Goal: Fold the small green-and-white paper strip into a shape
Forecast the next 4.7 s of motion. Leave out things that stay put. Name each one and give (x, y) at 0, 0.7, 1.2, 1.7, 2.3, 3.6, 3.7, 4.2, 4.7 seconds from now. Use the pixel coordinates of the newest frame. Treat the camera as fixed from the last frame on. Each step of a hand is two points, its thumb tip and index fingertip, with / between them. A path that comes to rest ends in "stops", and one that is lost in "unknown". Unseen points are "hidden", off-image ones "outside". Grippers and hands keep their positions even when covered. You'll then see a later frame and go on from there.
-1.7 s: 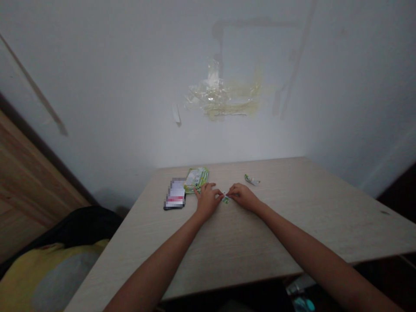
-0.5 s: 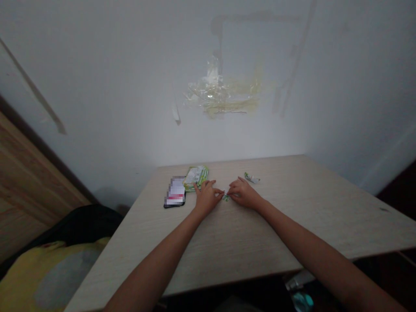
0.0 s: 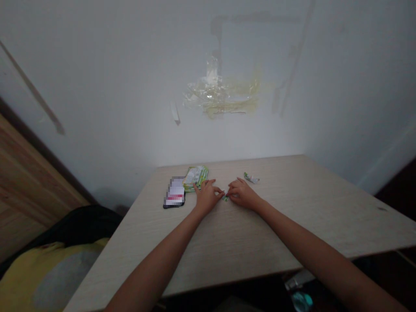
right hand: (230, 197)/(227, 197) (230, 198)/(226, 197) (233, 196)/(232, 195) (233, 195)/(232, 197) (231, 192)/(227, 190) (231, 201)/(226, 205) (231, 201)/(227, 205) (231, 193)/(228, 195) (229, 196)/(227, 193)

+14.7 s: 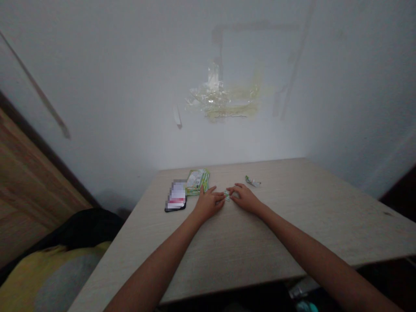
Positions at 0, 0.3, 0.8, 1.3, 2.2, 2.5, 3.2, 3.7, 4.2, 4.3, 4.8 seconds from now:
right hand: (232, 197)/(229, 196) (232, 196)/(228, 192) (232, 197)/(227, 198) (232, 199)/(227, 201) (234, 203)/(229, 206) (234, 196)/(229, 196) (232, 198)/(228, 197) (231, 196)/(228, 194) (229, 192)/(226, 189) (230, 192)/(226, 190) (231, 197)/(226, 197)

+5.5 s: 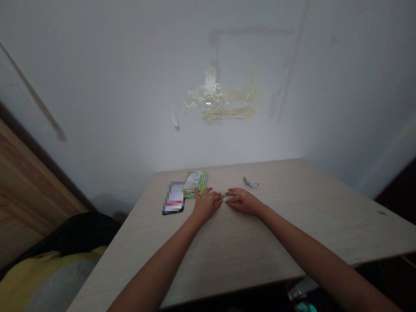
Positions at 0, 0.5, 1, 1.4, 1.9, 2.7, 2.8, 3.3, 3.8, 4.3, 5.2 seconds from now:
right hand: (230, 205)/(225, 205) (231, 199)/(225, 195) (230, 200)/(227, 198) (229, 200)/(226, 198) (228, 197)/(226, 193) (227, 198)/(224, 190) (228, 198)/(224, 189) (229, 197)/(226, 196) (230, 200)/(227, 202) (229, 201)/(227, 203) (230, 204)/(227, 205)

